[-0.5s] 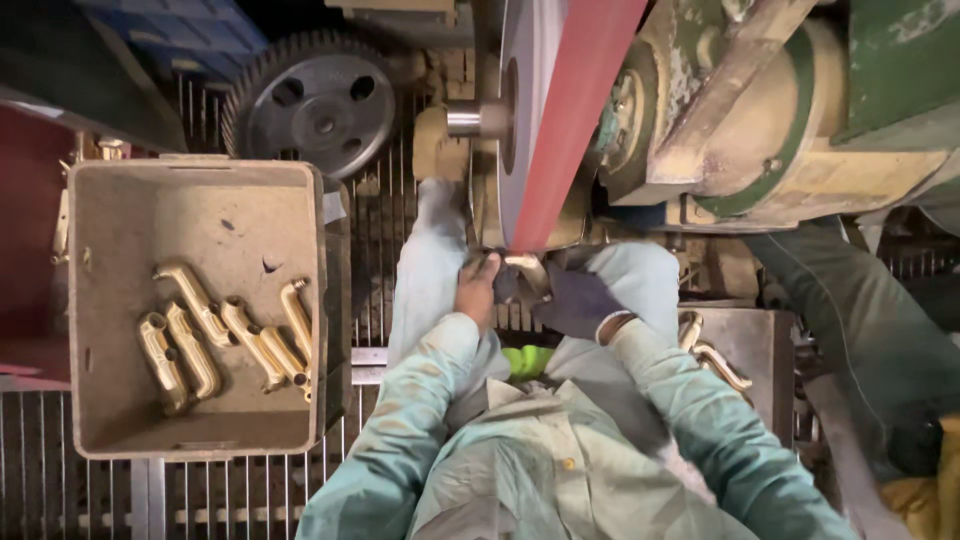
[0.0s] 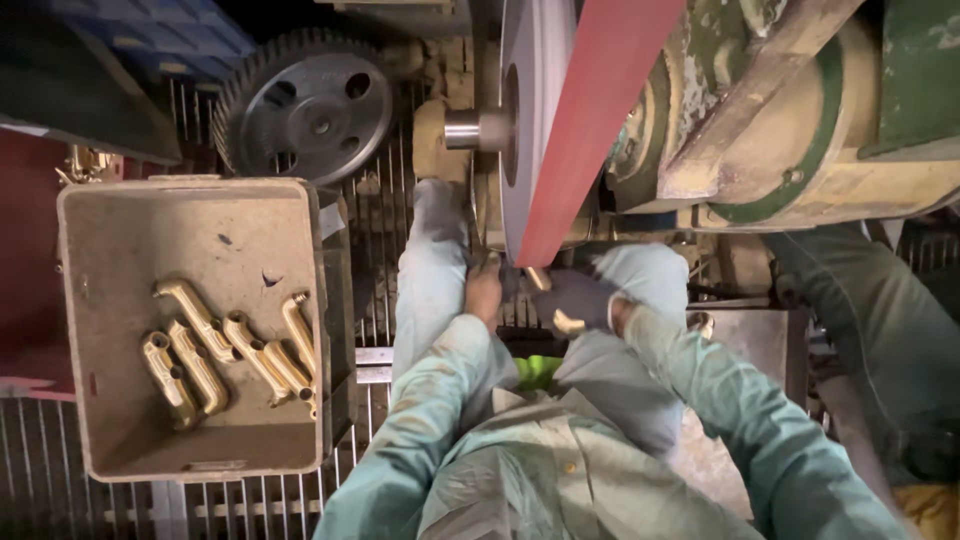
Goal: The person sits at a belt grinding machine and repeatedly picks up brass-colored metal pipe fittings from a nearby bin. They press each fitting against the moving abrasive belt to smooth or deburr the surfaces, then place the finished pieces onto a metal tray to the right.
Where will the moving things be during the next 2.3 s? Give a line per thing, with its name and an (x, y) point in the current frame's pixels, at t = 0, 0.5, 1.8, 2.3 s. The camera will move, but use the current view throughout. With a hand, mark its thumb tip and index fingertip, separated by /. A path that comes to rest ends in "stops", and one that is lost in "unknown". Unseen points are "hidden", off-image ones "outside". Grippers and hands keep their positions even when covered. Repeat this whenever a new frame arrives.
left hand: (493, 256)/(500, 255) (494, 261)/(508, 266) (491, 262)/(514, 277) (496, 254)/(518, 269)
right hand: (530, 304)/(534, 309) (542, 300)/(553, 270) (547, 301)/(550, 283) (551, 300)/(555, 289)

